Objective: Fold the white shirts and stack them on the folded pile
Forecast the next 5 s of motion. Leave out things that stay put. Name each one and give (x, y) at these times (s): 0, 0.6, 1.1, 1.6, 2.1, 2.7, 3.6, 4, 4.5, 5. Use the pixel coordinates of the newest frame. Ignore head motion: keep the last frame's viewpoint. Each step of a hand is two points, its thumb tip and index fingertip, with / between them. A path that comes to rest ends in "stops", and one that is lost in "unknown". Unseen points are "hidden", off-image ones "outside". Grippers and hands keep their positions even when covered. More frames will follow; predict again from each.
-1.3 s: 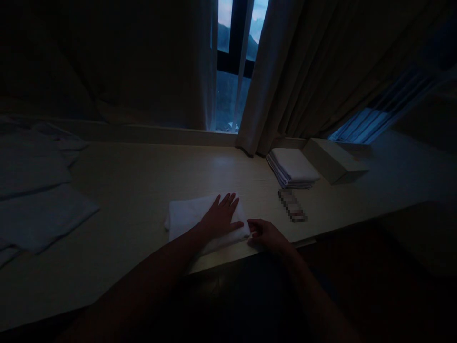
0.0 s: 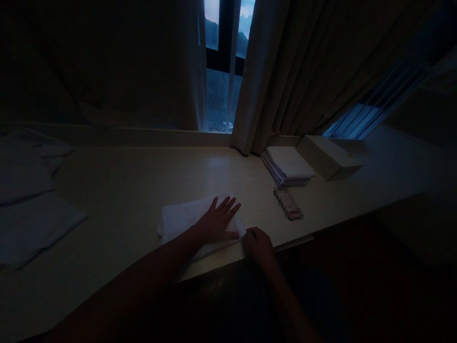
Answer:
left hand: (239, 238)/(241, 206) (239, 235)/(241, 206) (239, 237)/(241, 206) (232, 231)/(229, 205) (182, 238)/(174, 218) (169, 248)/(158, 239) (169, 233)/(164, 238) (170, 233)/(163, 234) (178, 245)/(177, 230) (191, 257)/(191, 232)
right hand: (248, 232)/(246, 235) (235, 221)/(242, 229) (234, 220)/(240, 221) (236, 221)/(241, 214) (219, 218)/(225, 201) (213, 221)/(220, 204) stops

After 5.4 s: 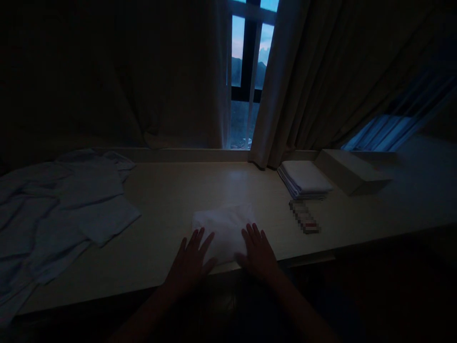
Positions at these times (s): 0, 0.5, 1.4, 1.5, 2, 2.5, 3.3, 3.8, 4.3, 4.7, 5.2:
folded white shirt: (225, 235) (221, 254) (221, 240) (219, 237) (218, 238) (224, 235) stops
left hand: (212, 262)/(213, 238) (181, 285)/(199, 267) (194, 219)/(196, 219) (192, 218)/(193, 216) (214, 236)/(211, 218) unknown
right hand: (238, 257)/(243, 232) (258, 268)/(245, 252) (244, 211)/(250, 206) (244, 210)/(249, 203) (242, 220)/(244, 207) (245, 204)/(240, 204) (246, 205)/(245, 209) (245, 206)/(248, 205) (247, 220)/(249, 229) (248, 221)/(249, 228) (248, 225)/(250, 223)

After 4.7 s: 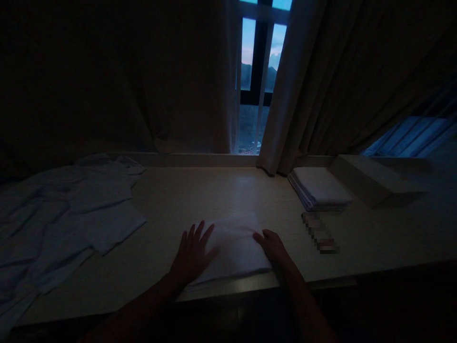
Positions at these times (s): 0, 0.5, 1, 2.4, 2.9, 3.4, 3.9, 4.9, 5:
right hand: (256, 235)/(257, 241) (256, 239)/(258, 236) (253, 224)/(255, 224) (249, 211)/(253, 220) (261, 245)/(258, 235) (261, 240)/(259, 235) (261, 238)/(258, 235) (252, 218)/(253, 212) (250, 219)/(251, 209)

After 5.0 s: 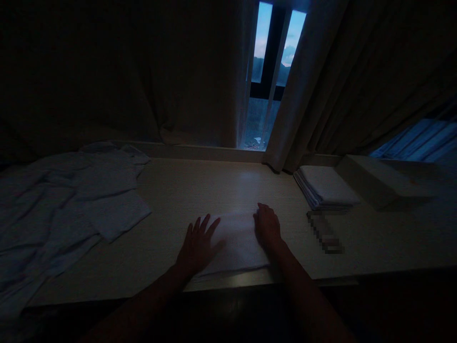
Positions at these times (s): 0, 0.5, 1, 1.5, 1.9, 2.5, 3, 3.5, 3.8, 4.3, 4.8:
left hand: (223, 243)/(219, 220) (223, 242)/(219, 219) (223, 243)/(221, 222) (221, 254)/(222, 229) (208, 275)/(214, 243) (206, 276)/(210, 243) (207, 273)/(212, 241) (207, 270)/(212, 241) (207, 270)/(212, 241) (214, 267)/(216, 237) (214, 250)/(215, 234)

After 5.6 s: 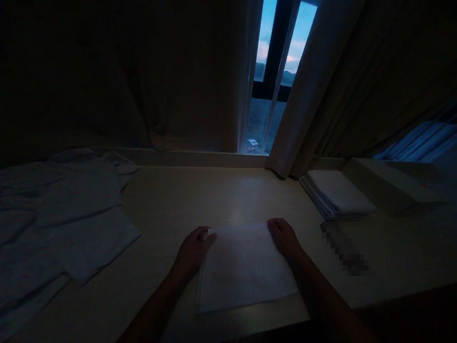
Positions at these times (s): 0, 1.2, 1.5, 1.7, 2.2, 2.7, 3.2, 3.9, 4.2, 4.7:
folded white shirt: (243, 265) (248, 277) (251, 278) (249, 276) (249, 273) stops
left hand: (215, 234)/(211, 232) (210, 240)/(208, 247) (217, 242)/(216, 239) (215, 240)/(213, 242) (214, 240)/(212, 245) (213, 239)/(210, 234) (248, 273)/(239, 241) unknown
right hand: (273, 222)/(270, 224) (279, 229)/(276, 236) (276, 237)/(275, 238) (274, 232)/(277, 236) (275, 226)/(273, 232) (274, 226)/(272, 226) (242, 258)/(241, 234) unknown

